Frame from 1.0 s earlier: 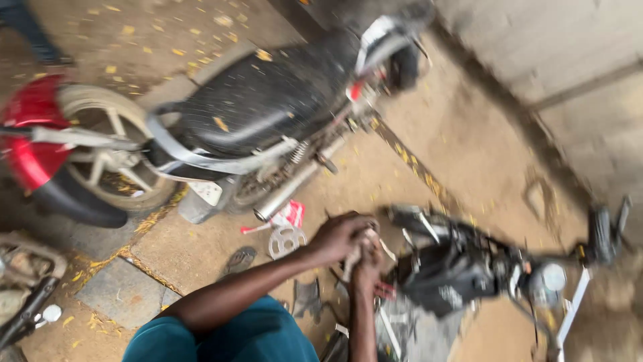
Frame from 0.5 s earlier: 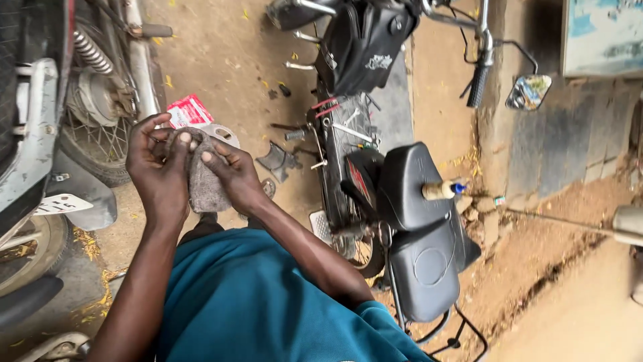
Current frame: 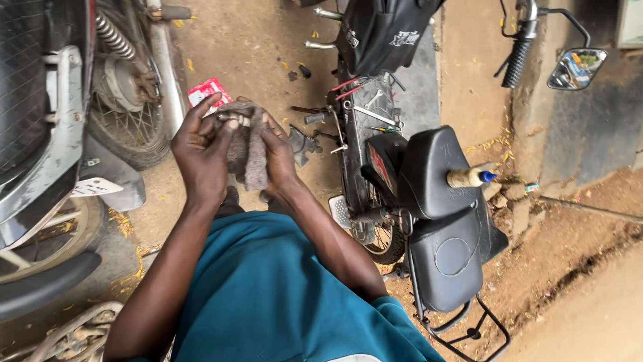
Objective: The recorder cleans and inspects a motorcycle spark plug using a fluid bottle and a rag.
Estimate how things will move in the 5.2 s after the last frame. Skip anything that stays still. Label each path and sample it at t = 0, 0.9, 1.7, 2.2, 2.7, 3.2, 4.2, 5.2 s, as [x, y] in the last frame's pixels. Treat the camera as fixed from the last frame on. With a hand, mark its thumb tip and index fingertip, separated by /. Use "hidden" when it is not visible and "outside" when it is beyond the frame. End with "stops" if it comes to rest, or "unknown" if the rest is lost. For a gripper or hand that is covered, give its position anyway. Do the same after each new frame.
spark plug: [235, 119] [273, 114] [275, 113] [361, 114] [366, 112] [356, 101] [398, 47] hidden
grey-brown rag: [246, 149] [273, 145] [278, 179] [342, 158] [338, 151] [323, 140] [362, 83] [472, 17]
left hand: [234, 124]/[219, 95] [270, 124]/[263, 89] [269, 106]/[268, 103] [347, 125]/[362, 101] [347, 115]/[361, 94] [334, 107]/[349, 80] [307, 48]/[315, 34] [304, 24]/[305, 15]
right hand: [260, 117]/[241, 101] [302, 120]/[291, 108] [283, 143]/[283, 134] [365, 120]/[360, 107] [356, 121]/[366, 104] [346, 110]/[373, 95] [383, 53]/[419, 39] outside

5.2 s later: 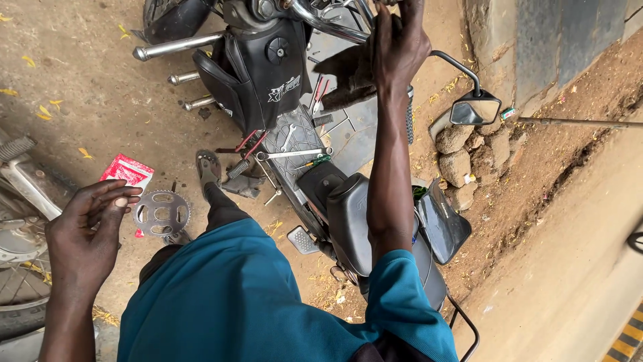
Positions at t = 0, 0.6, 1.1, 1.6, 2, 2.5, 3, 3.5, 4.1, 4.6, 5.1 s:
grey-brown rag: [349, 72] [346, 73] [342, 66] [339, 74] [343, 70] [339, 84] [342, 68] [338, 69] [340, 74] [340, 69] [333, 76]
left hand: [120, 202]/[120, 183] [134, 202]/[131, 185] [136, 206]/[134, 188] [141, 206]/[139, 188] [141, 206]/[139, 188] [145, 207]/[143, 189] [145, 206]/[145, 190] [145, 207]/[142, 192] [150, 210]/[147, 193] [151, 213]/[146, 194] [156, 213]/[151, 195]
right hand: [384, 8]/outside [383, 12]/outside [393, 15]/outside [391, 14]/outside [390, 18]/[412, 2] [391, 26]/[418, 6] [394, 16]/outside [385, 11]/[397, 2] [387, 19]/outside [389, 17]/outside [377, 10]/[388, 5]

